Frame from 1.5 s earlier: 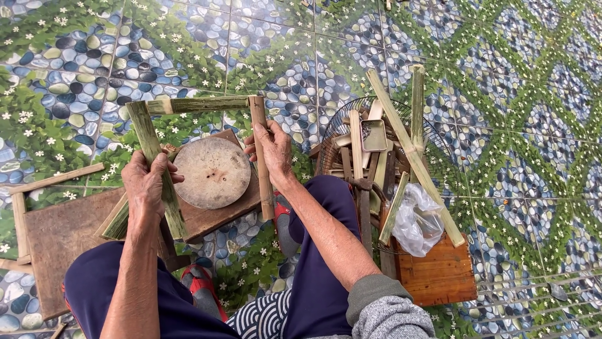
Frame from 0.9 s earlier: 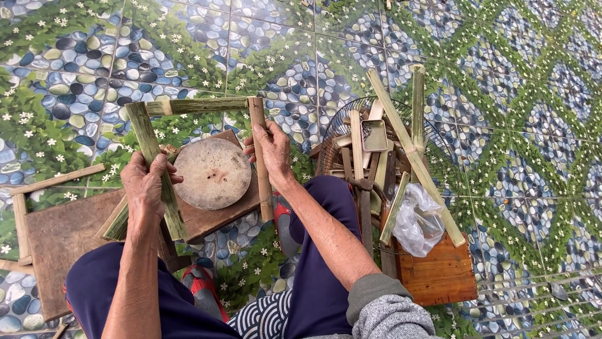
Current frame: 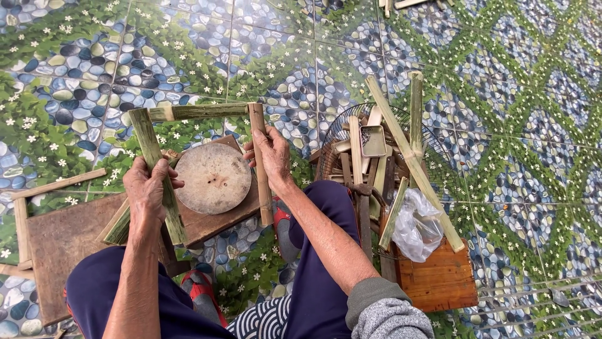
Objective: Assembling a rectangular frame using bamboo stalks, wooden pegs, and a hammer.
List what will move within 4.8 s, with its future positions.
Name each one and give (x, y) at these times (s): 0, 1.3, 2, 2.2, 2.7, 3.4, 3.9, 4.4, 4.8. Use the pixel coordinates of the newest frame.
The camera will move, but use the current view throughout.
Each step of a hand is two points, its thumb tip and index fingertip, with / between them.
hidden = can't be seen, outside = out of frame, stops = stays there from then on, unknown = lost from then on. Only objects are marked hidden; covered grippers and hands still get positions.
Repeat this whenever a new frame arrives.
right hand: (257, 130)/(253, 132) (254, 129)/(251, 130) (247, 135)/(251, 110) (242, 136)/(261, 106) (252, 131)/(267, 108) (252, 131)/(266, 108) (254, 132)/(268, 109) (252, 132)/(265, 109) (252, 131)/(257, 113)

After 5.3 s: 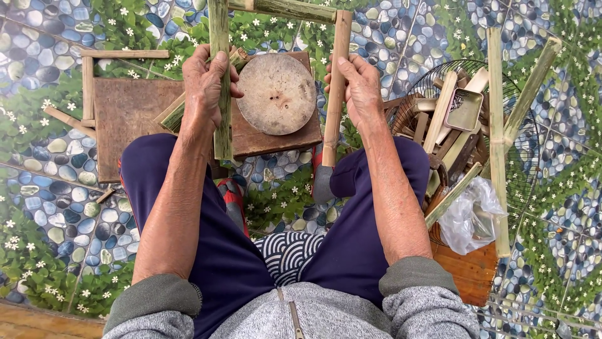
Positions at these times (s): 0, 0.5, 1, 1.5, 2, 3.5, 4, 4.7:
U-shaped bamboo frame: (282, 8) outside outside outside outside (273, 66) (275, 65) (278, 67)
bunch of split bamboo slats: (177, 111) (177, 111) (177, 111) (177, 111) (177, 111) (177, 111) (177, 111) (198, 61)
left hand: (223, 50)/(229, 54) (225, 51)/(226, 43) (230, 48)/(235, 40) (229, 55)/(232, 56) (225, 53)/(228, 53) (244, 119)/(231, 111) (217, 105)/(207, 91) (189, 75)/(183, 57)
right hand: (338, 59)/(332, 61) (340, 59)/(340, 38) (348, 55)/(346, 47) (348, 62)/(345, 59) (347, 62)/(341, 54) (313, 113)/(321, 102) (310, 116)/(328, 95) (283, 134)/(290, 124)

